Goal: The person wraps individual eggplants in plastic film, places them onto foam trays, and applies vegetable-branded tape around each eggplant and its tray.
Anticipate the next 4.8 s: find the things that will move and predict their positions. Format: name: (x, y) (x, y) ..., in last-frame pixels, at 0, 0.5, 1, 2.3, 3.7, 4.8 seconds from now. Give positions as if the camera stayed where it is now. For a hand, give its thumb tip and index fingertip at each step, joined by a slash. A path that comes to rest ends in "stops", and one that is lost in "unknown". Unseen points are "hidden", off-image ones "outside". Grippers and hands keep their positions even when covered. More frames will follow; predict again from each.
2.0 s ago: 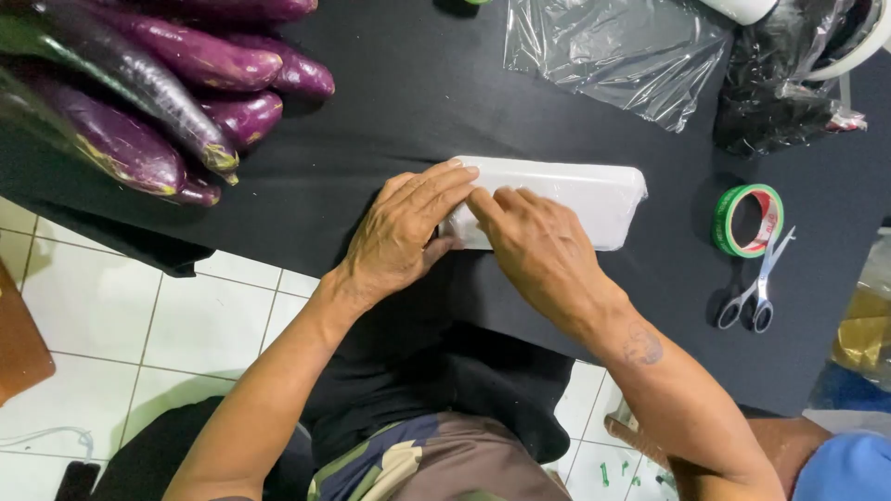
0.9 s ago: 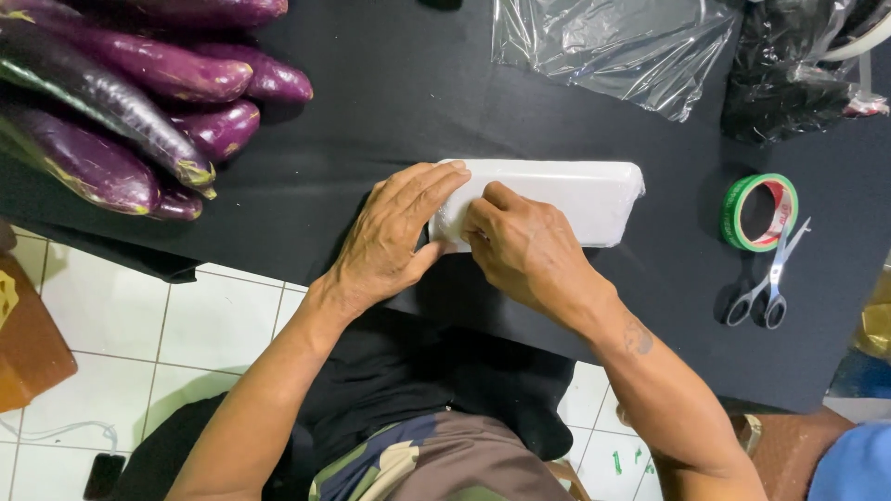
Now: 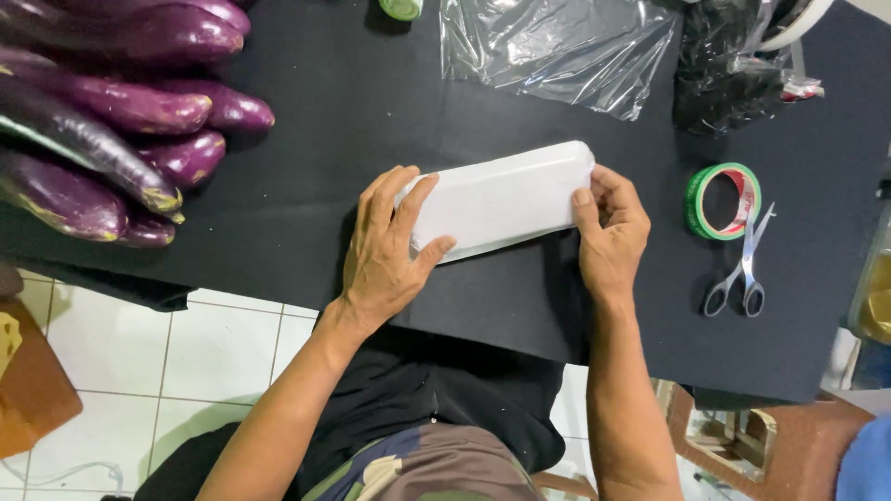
film-wrapped foam tray with eggplant: (496, 202) (500, 226) (517, 190) (523, 202) stops
black-handled scissors: (745, 264) (745, 264) (745, 264) (745, 264) (712, 286) (706, 295)
left hand: (452, 235)/(434, 178) (459, 203)/(449, 163) (406, 228)/(426, 224) (456, 158)/(439, 111) (698, 247)/(703, 241) (399, 231)/(419, 231)
right hand: (583, 190)/(591, 172) (573, 209)/(597, 172) (608, 221)/(615, 204) (664, 223)/(677, 207) (680, 284)/(697, 272) (688, 290)/(698, 274)

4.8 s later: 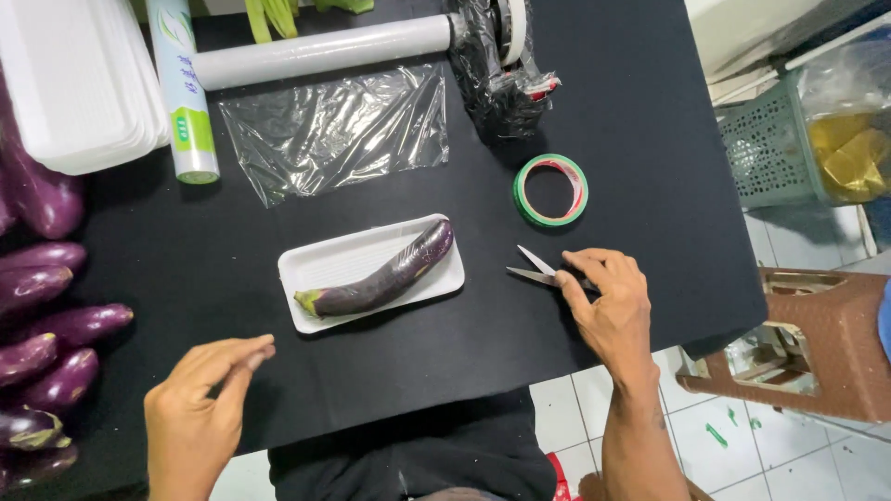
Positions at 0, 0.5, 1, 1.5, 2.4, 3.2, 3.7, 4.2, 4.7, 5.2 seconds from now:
green printed tape roll: (551, 191) (464, 252) (405, 282) (436, 268) (472, 257) (480, 254) (497, 255) (484, 252) (483, 251) (495, 245)
green printed tape roll: outside outside outside outside outside (165, 41) (197, 43) (132, 11) (104, 0) (180, 142)
left hand: (251, 355)/(271, 347) (432, 355)/(385, 272) (444, 319)/(417, 238) (213, 192)/(216, 150) outside (201, 85)/(188, 63) (184, 69)/(203, 75) (173, 52)/(150, 41) (105, 34)/(103, 22) (206, 184)/(206, 188)
right hand: (563, 276)/(565, 258) (494, 280)/(483, 275) (426, 310)/(411, 301) (456, 309)/(451, 294) (487, 288)/(482, 275) (494, 287)/(490, 274) (507, 291)/(504, 273) (496, 286)/(492, 272) (494, 286)/(491, 267) (490, 276)/(498, 275)

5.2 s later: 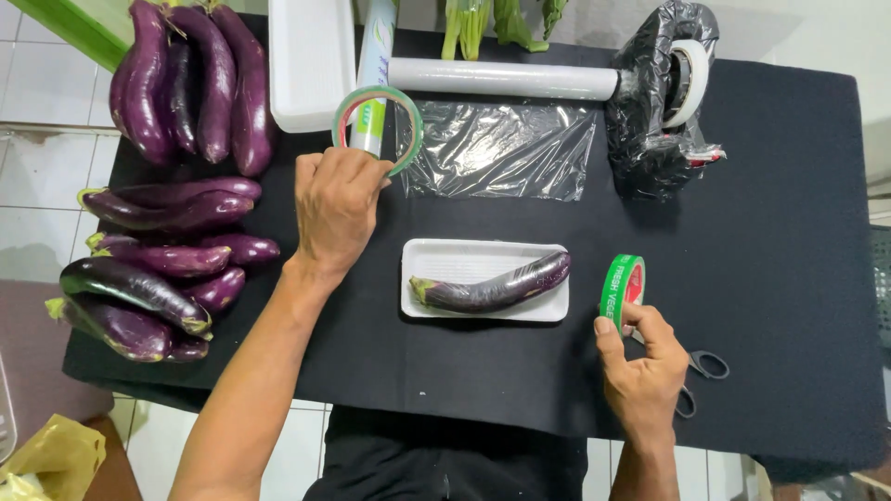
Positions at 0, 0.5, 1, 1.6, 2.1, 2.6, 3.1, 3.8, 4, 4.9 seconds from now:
green printed tape roll: (622, 294) (614, 284) (614, 283) (614, 284) (596, 290) (547, 242) (529, 134) (534, 108) (521, 116) (542, 136)
green printed tape roll: (377, 131) (393, 94) (309, 65) (304, 180) (314, 168) stops
left hand: (383, 170)/(385, 173) (372, 130)/(392, 148) (296, 94)/(315, 101) (301, 206)/(310, 215) (379, 213)/(378, 186) (561, 297)/(549, 185) (549, 167)/(529, 71) (560, 185)/(535, 39) (548, 178)/(519, 36) (542, 204)/(522, 45)
right hand: (604, 322)/(610, 323) (593, 314)/(602, 306) (594, 314)/(603, 302) (596, 317)/(607, 301) (609, 326)/(596, 309) (581, 271)/(548, 254) (539, 219)/(529, 177) (599, 126)/(559, 113) (579, 121)/(540, 110) (593, 116)/(552, 121)

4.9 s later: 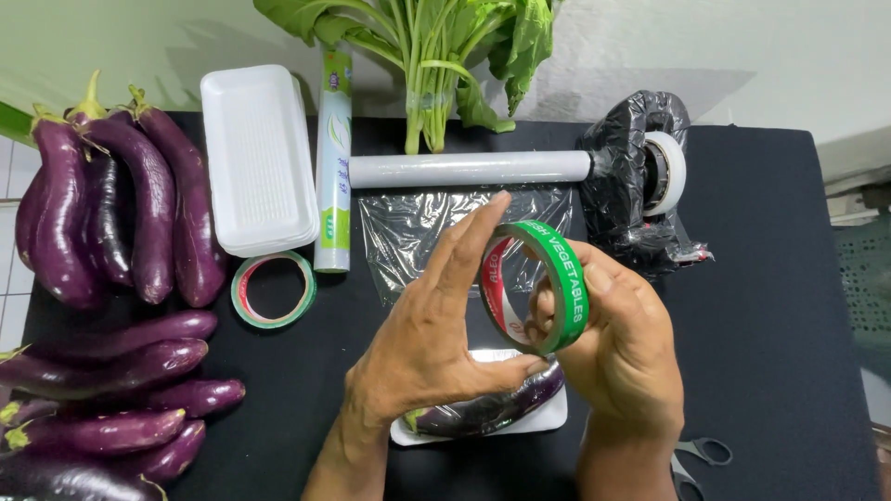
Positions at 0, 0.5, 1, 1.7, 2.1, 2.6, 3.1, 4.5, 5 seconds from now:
green printed tape roll: (533, 287) (508, 274) (483, 265) (485, 269) (482, 298) (465, 307) (462, 306) (487, 246) (481, 245)
left hand: (541, 367)/(504, 202) (532, 346)/(499, 208) (513, 317)/(462, 196) (521, 313)/(460, 198) (497, 355)/(483, 216) (462, 286)/(457, 259) (463, 279)/(457, 259) (522, 301)/(514, 294) (521, 299)/(515, 291)
right hand: (586, 263)/(539, 254) (561, 291)/(527, 264) (528, 306)/(536, 289) (527, 310)/(536, 290) (524, 342)/(518, 283) (468, 374)/(515, 290) (473, 371)/(529, 345) (539, 299)/(534, 297) (536, 296)/(531, 297)

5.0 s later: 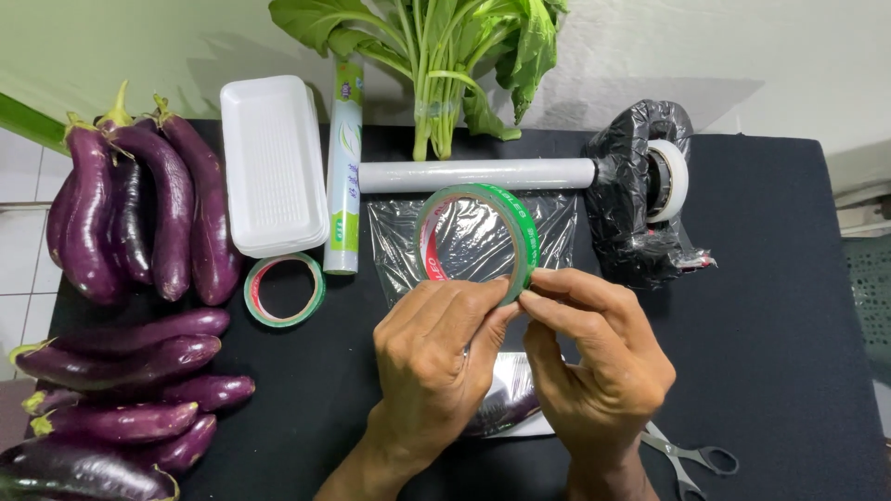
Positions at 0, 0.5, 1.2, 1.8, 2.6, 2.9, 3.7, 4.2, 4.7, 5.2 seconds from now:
right hand: (531, 297)/(525, 297) (532, 298)/(528, 302) (530, 298)/(529, 299) (533, 298)/(532, 306) (528, 293)/(557, 284) (525, 290)/(527, 280) (516, 295)/(529, 290) (521, 297)/(538, 282) (530, 284)/(536, 283) (523, 292)/(540, 262)

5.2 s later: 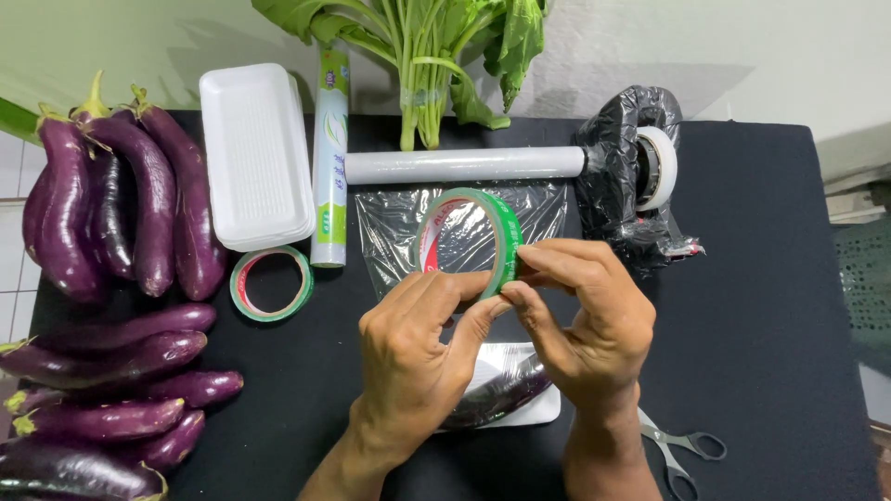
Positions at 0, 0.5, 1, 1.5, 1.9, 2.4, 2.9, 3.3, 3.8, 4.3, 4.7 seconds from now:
green printed tape roll: (466, 246) (467, 241) (457, 249) (457, 252) (456, 258) (454, 263) (459, 254) (446, 251) (455, 260) (471, 260) (459, 247)
left hand: (504, 292)/(491, 291) (504, 294)/(491, 286) (494, 306)/(481, 293) (494, 306)/(480, 299) (495, 311)/(479, 303) (493, 308)/(473, 309) (490, 297)/(478, 291) (483, 294)/(472, 290) (496, 304)/(481, 299) (504, 311)/(490, 300) (498, 303)/(484, 289)
right hand: (511, 282)/(528, 251) (507, 285)/(538, 251) (506, 289)/(519, 263) (515, 286)/(517, 270) (509, 294)/(518, 290) (515, 292)/(520, 303) (499, 288)/(507, 257) (491, 285)/(496, 258) (511, 274)/(512, 274) (524, 302)/(524, 300) (508, 282)/(519, 266)

